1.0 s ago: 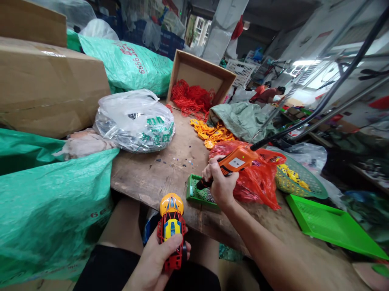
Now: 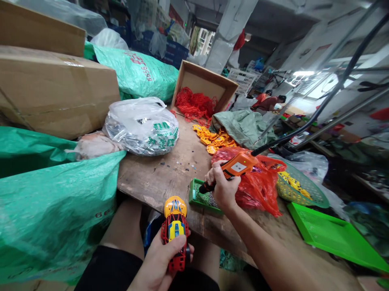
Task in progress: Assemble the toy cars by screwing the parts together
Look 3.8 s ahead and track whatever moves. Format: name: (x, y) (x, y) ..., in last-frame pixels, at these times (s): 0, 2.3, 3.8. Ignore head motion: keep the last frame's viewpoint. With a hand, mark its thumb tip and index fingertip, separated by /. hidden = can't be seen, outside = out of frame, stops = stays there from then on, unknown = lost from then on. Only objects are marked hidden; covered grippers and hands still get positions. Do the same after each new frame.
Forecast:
orange electric screwdriver: (231, 170) hidden (254, 161)
left hand: (187, 232)/(183, 227) (198, 239)/(184, 225) (185, 242)/(180, 230)

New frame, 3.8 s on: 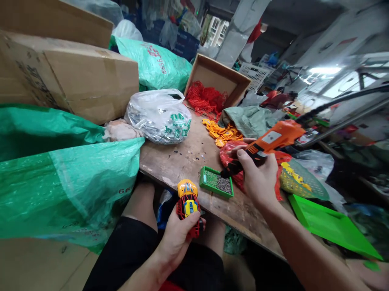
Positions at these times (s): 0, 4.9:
red and yellow toy car: (189, 207) (152, 195)
orange electric screwdriver: (265, 145) (257, 115)
right hand: (238, 149)/(243, 146) (166, 199)/(165, 187)

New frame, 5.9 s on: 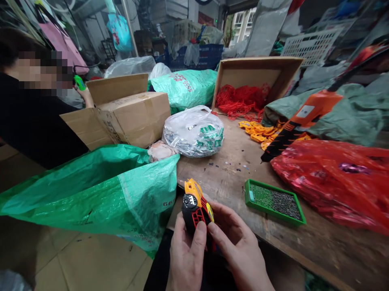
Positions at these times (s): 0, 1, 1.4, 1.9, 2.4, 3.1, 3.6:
red and yellow toy car: (197, 213) (205, 215) (210, 219) (221, 216) (221, 215) (199, 215) (197, 216)
right hand: (209, 222)/(208, 206) (223, 232)/(220, 211) (230, 235)/(225, 216) (242, 234)/(234, 215) (244, 242)/(238, 220) (216, 253)/(217, 228) (217, 226)/(217, 207)

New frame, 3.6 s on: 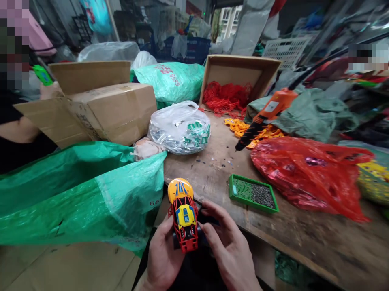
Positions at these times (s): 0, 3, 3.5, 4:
red and yellow toy car: (184, 215) hidden hidden (219, 250)
small silver toy car side piece: hidden (320, 216) (314, 239) (314, 241)
right hand: (204, 223)/(204, 204) (334, 216)/(332, 215) (318, 248)/(309, 241) (328, 249)/(312, 244)

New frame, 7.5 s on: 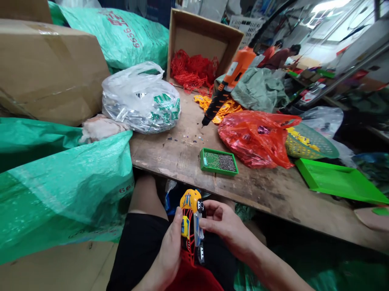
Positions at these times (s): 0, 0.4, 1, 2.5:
red and yellow toy car: (191, 226) (189, 221) (186, 218) (188, 209)
small silver toy car side piece: (198, 229) (193, 225) (189, 221) (189, 211)
left hand: (180, 208)/(193, 208) (178, 210)/(184, 203) (192, 221)/(190, 204) (197, 209)/(194, 198)
right hand: (195, 227)/(196, 211) (189, 220)/(193, 208) (190, 220)/(187, 210) (190, 204)/(189, 202)

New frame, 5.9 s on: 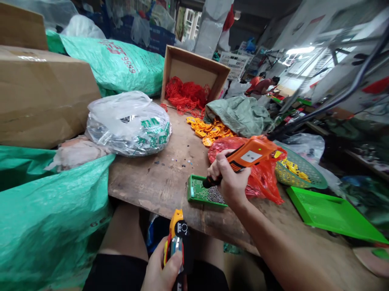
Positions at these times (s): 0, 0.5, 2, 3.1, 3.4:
orange electric screwdriver: (240, 160) (272, 243) (252, 261) (250, 249) (249, 239)
small silver toy car side piece: (176, 250) (182, 249) (183, 250) (185, 250) (186, 247)
left hand: (182, 243)/(185, 248) (185, 246)/(185, 248) (187, 247)/(186, 247) (189, 246)/(188, 244) (189, 243)/(188, 242)
right hand: (217, 152)/(222, 158) (244, 221)/(244, 225) (223, 244)/(222, 250) (211, 230)/(217, 239) (206, 217)/(216, 230)

